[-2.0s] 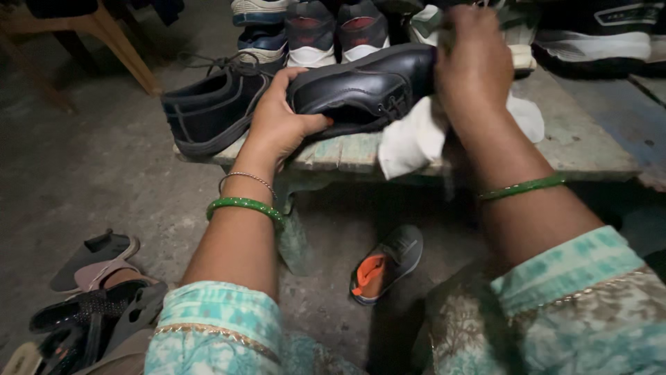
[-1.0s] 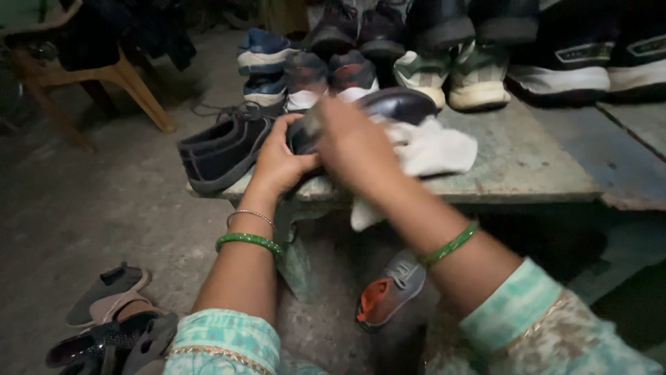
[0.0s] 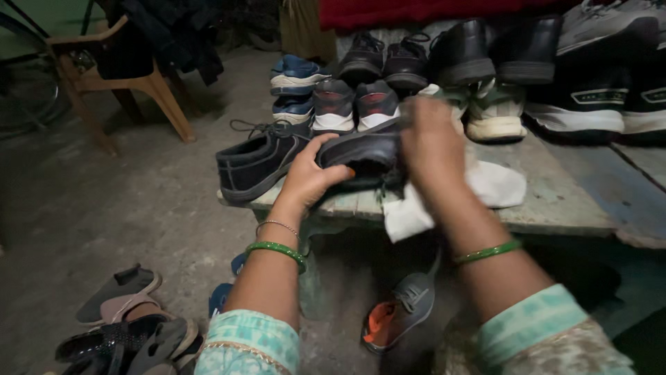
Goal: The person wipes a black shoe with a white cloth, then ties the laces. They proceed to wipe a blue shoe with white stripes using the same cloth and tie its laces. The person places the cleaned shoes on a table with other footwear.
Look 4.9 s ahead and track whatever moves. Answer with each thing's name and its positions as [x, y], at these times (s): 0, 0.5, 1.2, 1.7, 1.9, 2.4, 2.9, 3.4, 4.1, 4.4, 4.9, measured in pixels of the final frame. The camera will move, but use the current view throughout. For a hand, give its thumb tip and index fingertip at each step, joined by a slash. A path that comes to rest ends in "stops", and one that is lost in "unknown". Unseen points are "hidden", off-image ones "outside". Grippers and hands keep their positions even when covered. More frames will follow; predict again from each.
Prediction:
black lace-up shoe: [369, 154] [360, 167] [375, 163] [379, 157] [370, 163] [398, 149] [410, 145] [377, 158] stops
white cloth: [418, 206] [475, 180] [431, 212] [430, 208] [415, 220] [424, 202] [380, 249] [402, 221] [417, 219] [423, 226] [432, 224]
left hand: [348, 173]/[339, 140] [337, 152]/[345, 143] [334, 149]/[342, 144] [334, 139]/[336, 146] [362, 163]/[343, 144] [357, 185]/[359, 153] [352, 184]/[357, 155] [362, 196]/[355, 154] [366, 180]/[341, 145] [360, 184]/[353, 150] [354, 179]/[344, 147]
right hand: [411, 133]/[411, 107] [378, 149]/[368, 128] [409, 141]/[406, 111] [431, 144]/[450, 125] [403, 134]/[409, 117] [343, 202]/[317, 167] [324, 180]/[304, 149] [406, 120]/[420, 95] [417, 142]/[420, 136] [421, 141]/[406, 118] [436, 158]/[420, 141]

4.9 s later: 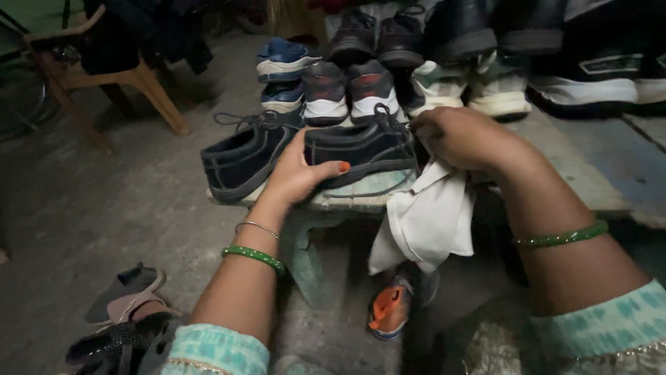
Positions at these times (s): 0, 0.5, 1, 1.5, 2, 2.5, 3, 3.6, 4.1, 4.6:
black lace-up shoe: [369, 148] [383, 144] [372, 146] [371, 148] [375, 138] [379, 145] [372, 150] [376, 148] [373, 146] [370, 144]
white cloth: [429, 214] [433, 186] [424, 191] [421, 198] [422, 201] [418, 214] [419, 205] stops
left hand: [344, 169]/[333, 135] [380, 105]/[358, 113] [381, 99]/[362, 114] [370, 109]/[351, 118] [364, 95]/[355, 99] [373, 119]/[352, 109] [363, 104]/[356, 102] [356, 72]/[360, 85] [370, 82]/[374, 93] [374, 90]/[378, 102]
right hand: [431, 142]/[413, 124] [471, 83]/[469, 56] [449, 94]/[444, 73] [442, 110]/[435, 87] [439, 112]/[429, 87] [436, 125]/[444, 115] [405, 107]/[408, 105] [409, 91]/[402, 74] [382, 68]/[377, 60] [383, 69]/[377, 60]

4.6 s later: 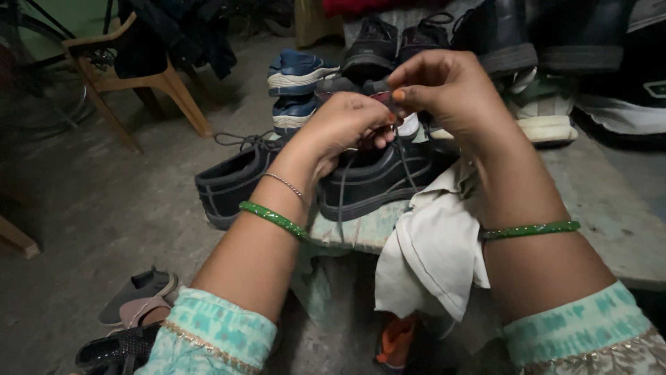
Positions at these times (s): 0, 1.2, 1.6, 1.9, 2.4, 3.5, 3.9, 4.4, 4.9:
black lace-up shoe: [379, 177] [380, 177] [380, 177] [383, 176] [398, 171] [381, 177] [387, 173] [402, 170] [414, 161]
left hand: [386, 115]/[390, 128] [384, 127]/[377, 118] [383, 118]/[372, 114] [394, 122]/[382, 117] [377, 118]/[380, 105] [378, 130]/[376, 126] [388, 136]/[386, 132] [394, 136]/[394, 132] [391, 141]/[387, 142]
right hand: [397, 93]/[391, 82] [400, 126]/[402, 125] [395, 140]/[396, 132] [391, 134]/[394, 114] [397, 121]/[384, 114] [407, 124]/[401, 114] [403, 119]/[406, 114] [409, 119]/[416, 114] [451, 108]/[444, 101]

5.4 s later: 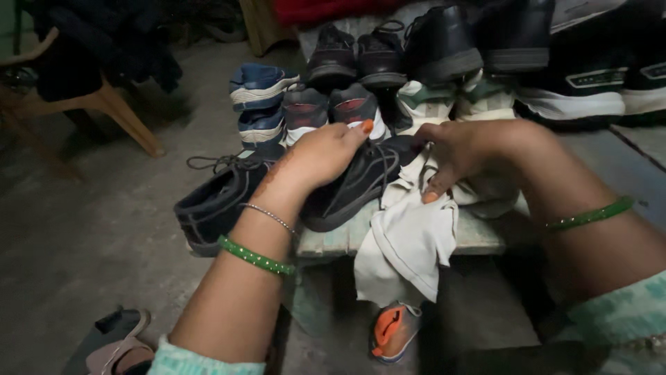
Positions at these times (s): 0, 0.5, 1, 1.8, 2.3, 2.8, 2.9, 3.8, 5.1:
black lace-up shoe: [362, 179] [360, 177] [355, 184] [369, 190] [335, 210] [377, 199] [356, 206] [409, 171] [342, 213]
white cloth: [412, 227] [456, 226] [445, 240] [418, 218] [387, 161] [450, 200] [449, 167] [427, 221] [393, 266]
left hand: [363, 128]/[351, 139] [346, 127]/[350, 137] [348, 200]/[293, 153] [355, 237]/[345, 187] [358, 242]/[315, 169] [337, 232]/[346, 183] [348, 225]/[337, 174] [326, 222]/[289, 150] [336, 219]/[288, 144]
right hand: [429, 203]/[414, 144] [481, 154]/[459, 163] [451, 198]/[420, 167] [427, 149]/[415, 122] [361, 230]/[328, 183] [436, 131]/[433, 78] [376, 180]/[371, 130] [326, 243]/[318, 207] [359, 218]/[344, 187]

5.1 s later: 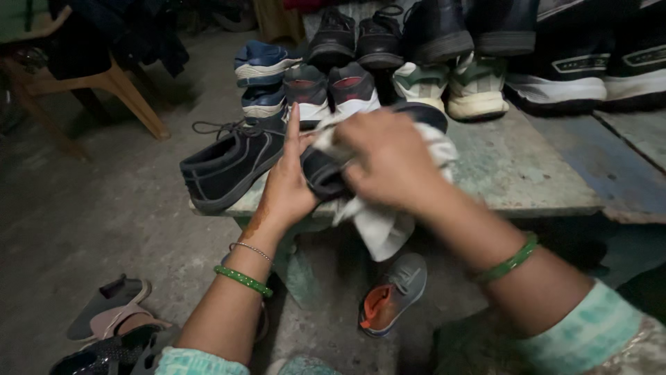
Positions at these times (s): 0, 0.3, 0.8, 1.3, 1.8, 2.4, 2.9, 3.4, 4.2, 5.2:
black lace-up shoe: [338, 165] [400, 125] [346, 150] [353, 144] [309, 156] [336, 156] [372, 123] [430, 143] [436, 137] [356, 149]
white cloth: [383, 208] [373, 213] [377, 179] [387, 164] [352, 155] [404, 156] [357, 143] [376, 140] [370, 206] [431, 175]
left hand: [333, 172]/[289, 98] [328, 174]/[287, 100] [334, 180]/[328, 127] [340, 183]/[327, 126] [329, 172]/[320, 148] [329, 164]/[310, 133] [327, 173]/[288, 112] [315, 162]/[272, 115] [326, 176]/[295, 122] [339, 186]/[318, 138]
right hand: [354, 167]/[340, 138] [340, 172]/[328, 144] [395, 129]/[397, 95] [423, 108]/[438, 81] [381, 140]/[381, 103] [423, 86]/[439, 34] [336, 184]/[318, 171] [293, 169]/[283, 151] [344, 193]/[313, 177] [410, 116]/[415, 103]

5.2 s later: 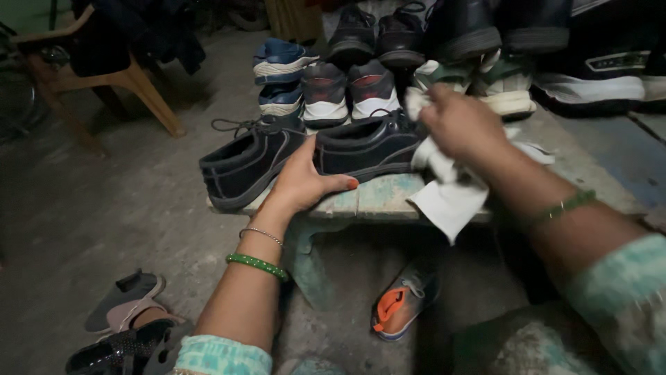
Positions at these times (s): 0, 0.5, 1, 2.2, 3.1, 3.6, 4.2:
black lace-up shoe: [373, 148] [368, 149] [369, 146] [370, 149] [326, 167] [362, 144] [360, 149]
white cloth: [450, 177] [462, 195] [452, 197] [453, 196] [448, 139] [430, 195] [408, 197]
left hand: [355, 185]/[334, 136] [355, 182]/[333, 137] [355, 180]/[334, 134] [354, 180]/[328, 133] [338, 172]/[319, 136] [347, 173]/[322, 130] [349, 183]/[319, 133]
right hand: [429, 116]/[434, 103] [431, 138]/[421, 120] [419, 127]/[406, 114] [430, 118]/[435, 115] [329, 146]/[336, 130] [423, 122]/[431, 100] [416, 112]/[427, 92]

